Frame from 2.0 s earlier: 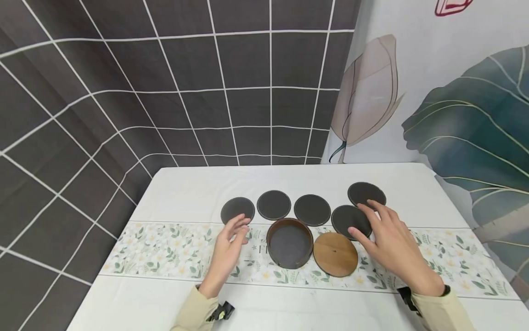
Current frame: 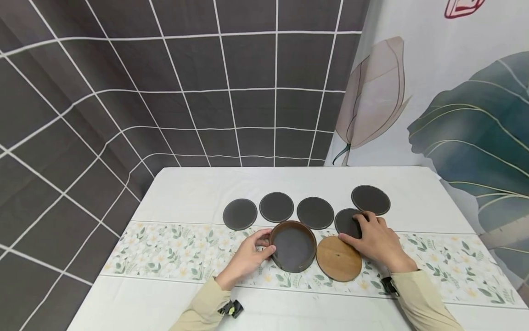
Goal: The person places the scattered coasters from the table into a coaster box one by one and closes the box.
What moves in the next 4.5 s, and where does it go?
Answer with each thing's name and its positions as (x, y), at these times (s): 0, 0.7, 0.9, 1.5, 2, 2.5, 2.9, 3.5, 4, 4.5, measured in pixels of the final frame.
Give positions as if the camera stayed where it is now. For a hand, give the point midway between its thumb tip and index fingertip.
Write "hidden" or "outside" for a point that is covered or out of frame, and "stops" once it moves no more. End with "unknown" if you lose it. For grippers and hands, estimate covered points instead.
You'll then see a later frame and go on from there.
dark round coaster: (354, 225) (354, 225) (354, 225) (354, 224) (351, 221) (348, 219) (343, 218) (332, 220) (320, 223) (307, 227)
right hand: (351, 226) (350, 224) (350, 224) (351, 224) (348, 221) (345, 220) (341, 219) (329, 222) (318, 224) (304, 229)

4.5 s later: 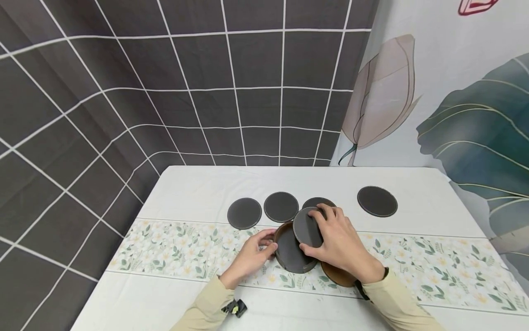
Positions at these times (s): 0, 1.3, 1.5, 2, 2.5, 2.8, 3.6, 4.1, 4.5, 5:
dark round coaster: (312, 228) (301, 235) (300, 237) (298, 239) (296, 242) (295, 243) (295, 243) (295, 243) (296, 249) (297, 248)
right hand: (309, 230) (297, 238) (296, 241) (294, 241) (292, 243) (292, 245) (290, 248) (290, 249) (292, 249) (293, 242)

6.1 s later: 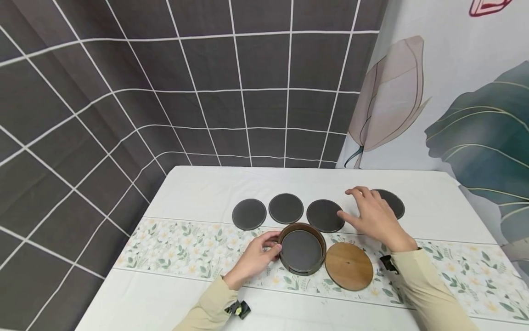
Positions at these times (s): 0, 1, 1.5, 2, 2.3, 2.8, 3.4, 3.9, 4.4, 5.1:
dark round coaster: (386, 203) (383, 204) (382, 204) (378, 204) (372, 204) (366, 203) (356, 205) (345, 210) (338, 214) (330, 218)
right hand: (347, 203) (374, 201) (379, 200) (374, 201) (368, 201) (362, 201) (352, 205) (343, 211) (335, 214) (327, 220)

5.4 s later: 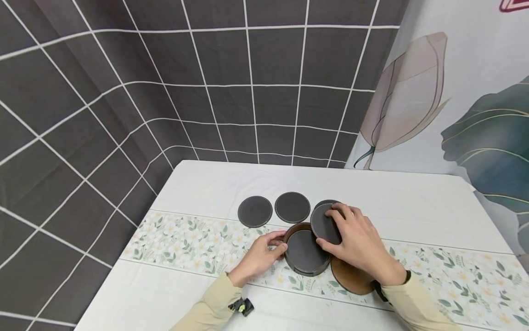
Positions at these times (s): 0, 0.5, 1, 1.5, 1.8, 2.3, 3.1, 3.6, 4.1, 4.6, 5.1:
dark round coaster: (331, 224) (317, 236) (310, 242) (308, 245) (308, 246) (307, 250) stops
dark round coaster: (326, 201) (326, 201) (326, 201) (326, 201) (326, 201) (326, 201) (326, 201) (326, 201) (326, 201) (332, 220) (332, 220)
right hand: (326, 228) (313, 240) (306, 247) (304, 254) (305, 255) (307, 255) (324, 226) (331, 219) stops

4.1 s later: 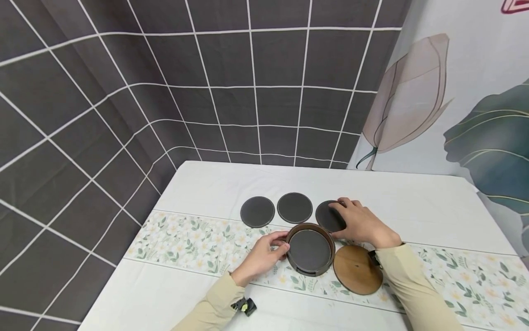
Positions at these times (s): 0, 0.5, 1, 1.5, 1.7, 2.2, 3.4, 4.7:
dark round coaster: (334, 217) (334, 217) (334, 217) (337, 219) (340, 218) (341, 217) (335, 218) (317, 232)
right hand: (333, 220) (334, 223) (333, 222) (337, 222) (339, 222) (342, 220) (337, 223) (319, 239)

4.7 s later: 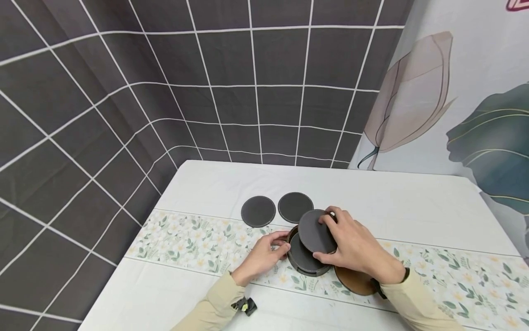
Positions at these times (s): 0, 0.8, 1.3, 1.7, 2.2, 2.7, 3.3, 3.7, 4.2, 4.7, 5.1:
dark round coaster: (318, 232) (311, 241) (310, 244) (309, 245) (309, 245) (309, 245) (310, 250) stops
left hand: (295, 241) (295, 241) (295, 240) (295, 240) (295, 240) (295, 240) (294, 241) (294, 241) (275, 219) (260, 204) (264, 211)
right hand: (320, 239) (314, 249) (312, 252) (311, 253) (310, 253) (311, 254) (311, 253) (315, 252) (326, 252) (330, 253) (331, 253)

